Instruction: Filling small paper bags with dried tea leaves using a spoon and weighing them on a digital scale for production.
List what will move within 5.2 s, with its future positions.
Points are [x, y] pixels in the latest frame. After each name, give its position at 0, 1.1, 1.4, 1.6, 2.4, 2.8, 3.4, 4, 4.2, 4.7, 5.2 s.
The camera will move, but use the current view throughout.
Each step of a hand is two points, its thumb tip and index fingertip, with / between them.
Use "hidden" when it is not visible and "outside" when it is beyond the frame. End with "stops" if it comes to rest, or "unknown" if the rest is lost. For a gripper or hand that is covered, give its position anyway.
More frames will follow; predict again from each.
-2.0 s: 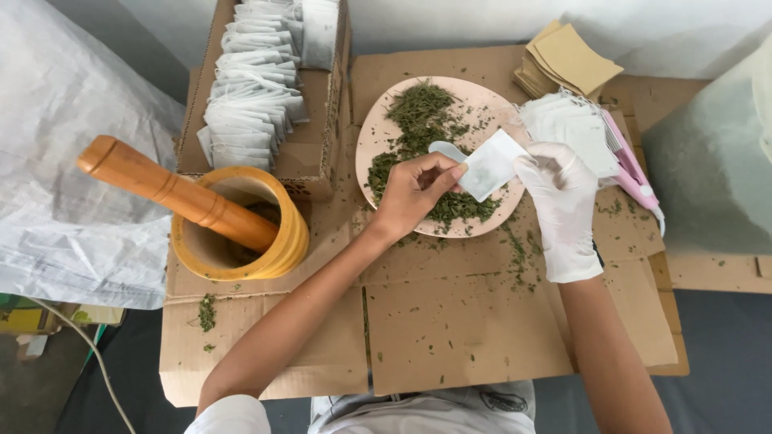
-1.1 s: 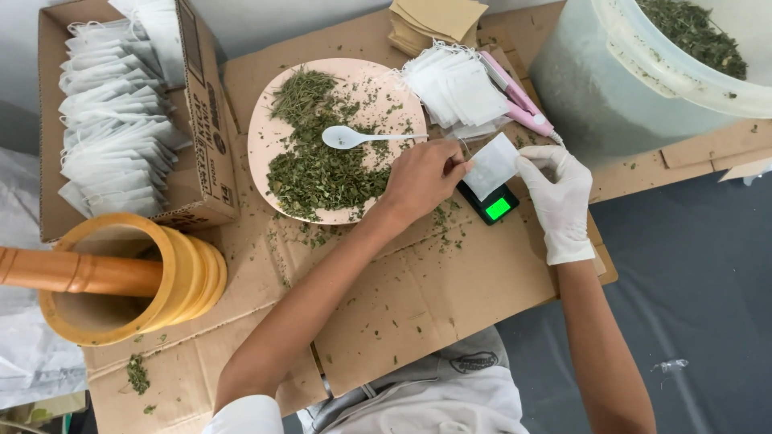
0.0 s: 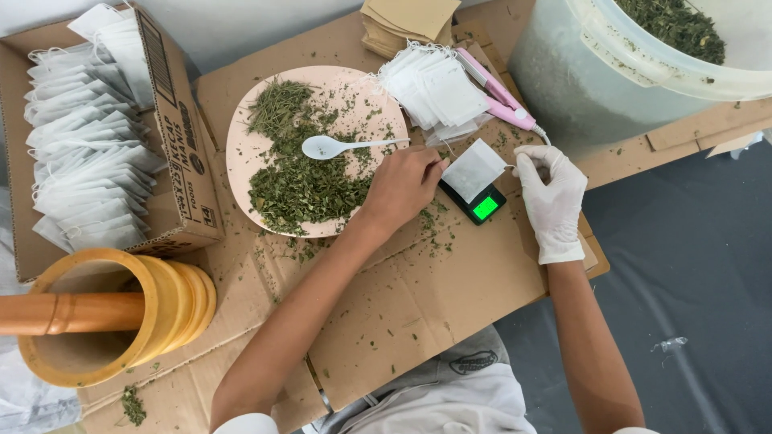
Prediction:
filled white tea bag: [474, 170] [474, 170] [474, 170] [474, 170] [474, 170] [468, 173] [367, 153] [290, 158] [197, 109] [103, 72] [99, 77]
left hand: [441, 163]/[436, 178] [440, 166]/[436, 178] [440, 165]/[436, 177] [439, 164]/[436, 176] [439, 165]/[435, 176] [439, 163]/[439, 168] [345, 150]/[351, 154] [242, 164]/[262, 161] [272, 174]/[269, 157] [286, 182]/[272, 170] [216, 165]/[131, 140]
right hand: [522, 155]/[517, 150] [520, 156]/[514, 151] [519, 157]/[515, 152] [519, 157]/[515, 152] [518, 159]/[512, 154] [494, 162]/[495, 156] [395, 143]/[382, 139] [318, 140]/[323, 135] [229, 83]/[215, 72] [116, 53]/[121, 51] [93, 56]/[93, 56]

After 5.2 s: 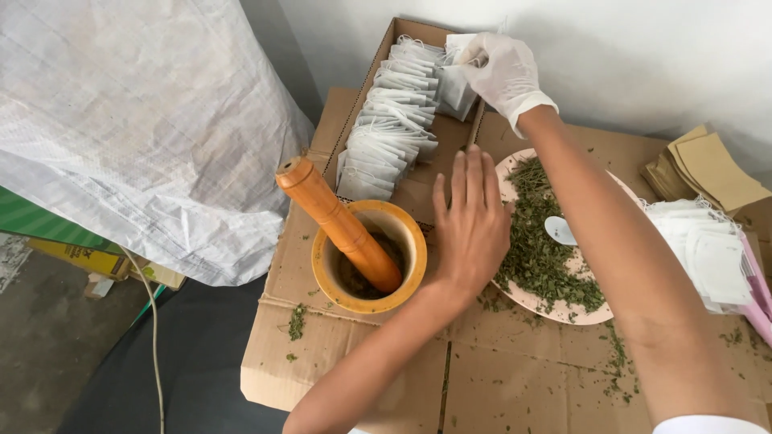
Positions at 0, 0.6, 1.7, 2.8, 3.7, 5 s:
filled white tea bag: [456, 84] [455, 87] [447, 83] [452, 91] [451, 95] [470, 96]
left hand: [511, 203]/[485, 154] [512, 171]/[480, 124] [511, 174]/[479, 131] [504, 184]/[455, 143] [506, 186]/[458, 142] [584, 237]/[595, 239]
right hand: [461, 68]/[463, 69] [472, 70]/[461, 77] [466, 91]/[465, 90] [449, 72]/[478, 72] [471, 83]/[465, 94] [628, 258]/[630, 248]

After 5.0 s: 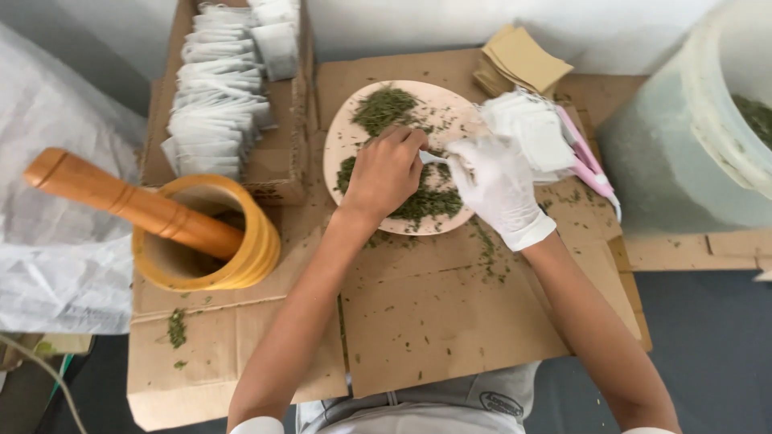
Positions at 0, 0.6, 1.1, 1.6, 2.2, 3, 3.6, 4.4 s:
empty white tea bag: hidden hidden [574, 160] [492, 166] [571, 135] [591, 163] [564, 160] [412, 145]
left hand: [411, 152]/[422, 151] [528, 157]/[551, 145] [516, 157]/[543, 138] [477, 150]/[476, 173] [540, 104]/[571, 92] [513, 139]/[544, 125] [526, 149]/[554, 133] [409, 161]/[409, 172]
right hand: [450, 157]/[447, 148] [559, 166]/[562, 159] [602, 150]/[591, 161] [517, 152]/[517, 159] [598, 130]/[602, 124] [604, 154]/[593, 146] [586, 147]/[576, 135] [441, 138]/[470, 101]

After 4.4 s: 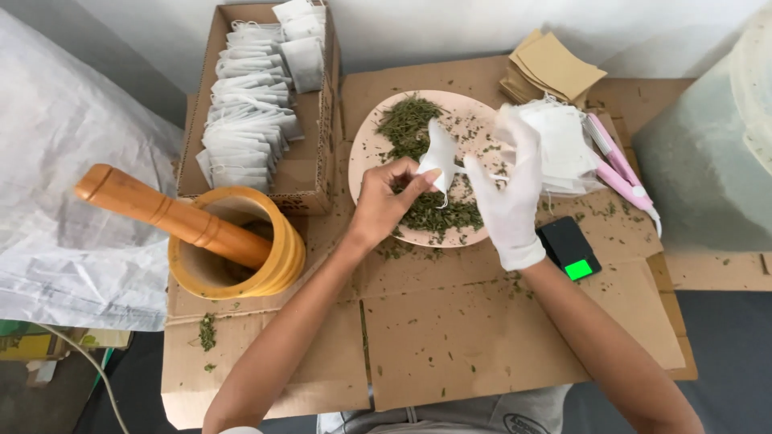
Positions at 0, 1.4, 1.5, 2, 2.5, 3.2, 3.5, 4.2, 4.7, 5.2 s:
empty white tea bag: [438, 158] [425, 175] [419, 176] [421, 187] [408, 190] [419, 190] [423, 194] [422, 185] [435, 163] [426, 182]
left hand: [435, 173]/[434, 185] [423, 190]/[418, 200] [425, 197]/[416, 206] [432, 189]/[429, 149] [418, 179]/[419, 178] [422, 179]/[431, 175] [427, 185]/[435, 181] [428, 179]/[437, 174] [427, 183]/[436, 180] [418, 178]/[430, 172]
right hand: [468, 151]/[499, 114] [433, 195]/[437, 181] [438, 188]/[441, 179] [446, 195]/[451, 191] [431, 201]/[434, 184] [428, 199]/[429, 196] [426, 206]/[426, 202] [423, 203]/[416, 192] [453, 187]/[441, 181] [445, 180]/[422, 185]

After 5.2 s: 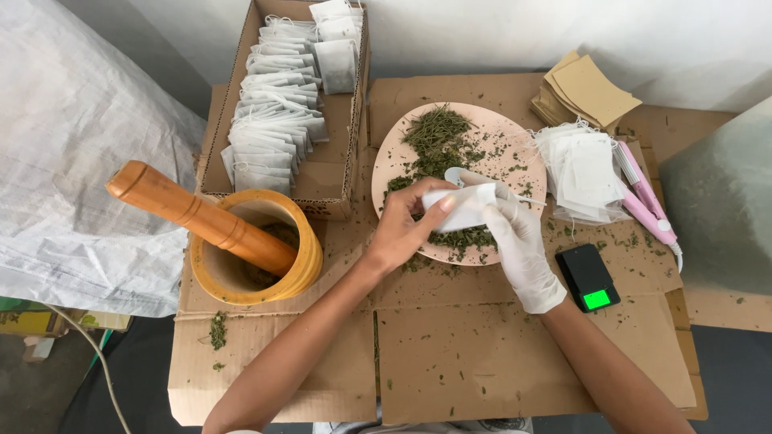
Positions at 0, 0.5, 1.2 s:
empty white tea bag: [460, 206] [448, 218] [465, 207]
left hand: [451, 200]/[462, 194] [467, 207]/[471, 206] [475, 226]/[472, 237]
right hand: [481, 207]/[456, 209] [454, 230]/[449, 238] [484, 204]/[451, 212]

